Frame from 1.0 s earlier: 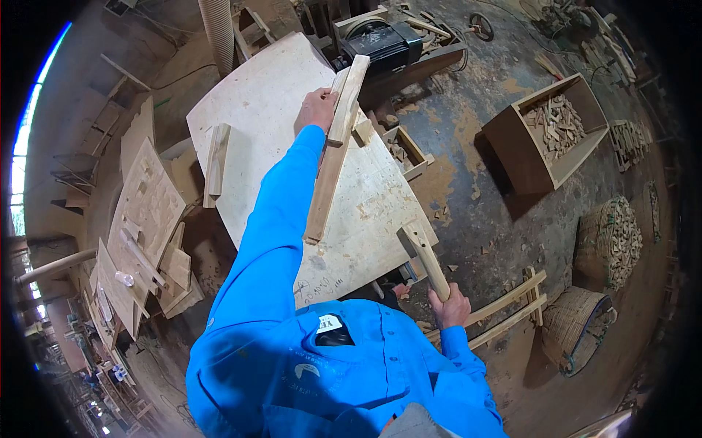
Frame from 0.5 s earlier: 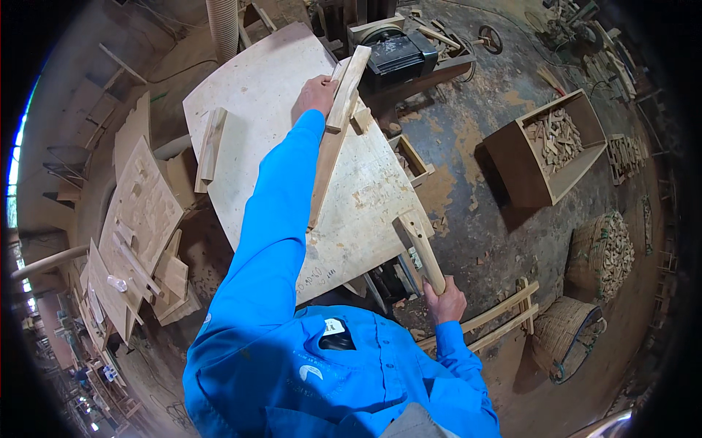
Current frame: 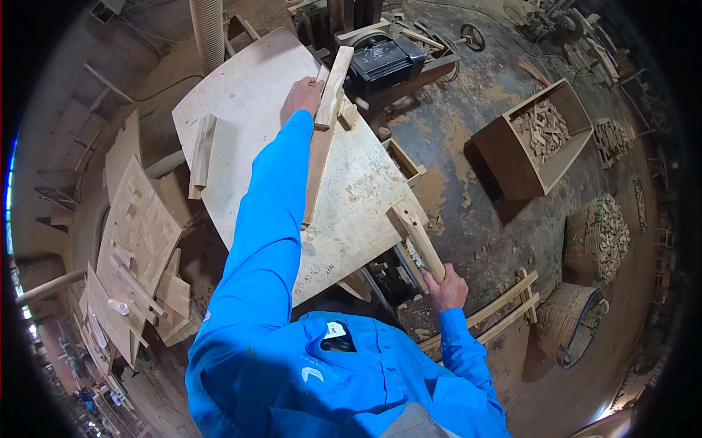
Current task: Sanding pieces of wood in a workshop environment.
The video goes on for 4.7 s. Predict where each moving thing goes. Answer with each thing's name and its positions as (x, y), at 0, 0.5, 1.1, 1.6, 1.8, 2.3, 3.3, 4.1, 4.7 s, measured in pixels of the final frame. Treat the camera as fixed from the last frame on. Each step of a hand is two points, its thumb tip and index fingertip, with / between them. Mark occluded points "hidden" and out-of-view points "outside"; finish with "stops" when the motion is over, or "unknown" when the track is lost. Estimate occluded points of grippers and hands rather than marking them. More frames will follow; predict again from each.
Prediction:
short wooden block: (322, 78) (326, 83) (361, 167) (469, 259) (589, 180) hidden hidden hidden hidden
rectangular wooden strip: (204, 151) (204, 151) (204, 151) (204, 151) (204, 151) (204, 151) (211, 163) (317, 115) (325, 113)
sliding plywood table with fence and turned handle: (298, 170) (293, 169) (306, 181) (327, 205) (327, 205) (313, 201) (276, 193) (281, 193) (298, 190)
left hand: (321, 81)/(315, 80) (325, 92)/(317, 84) (349, 180)/(353, 169) (412, 296)/(417, 278) (403, 287)/(406, 270) (363, 256)/(359, 243) (235, 183)/(220, 170) (312, 137)/(305, 127) (318, 129)/(315, 122)
right hand: (425, 271)/(440, 272) (430, 276)/(446, 276) (436, 278)/(450, 265) (488, 254)/(485, 249) (566, 206)/(562, 198) (430, 276)/(439, 254) (438, 272)/(451, 261) (427, 266)/(442, 270) (422, 269)/(437, 272)

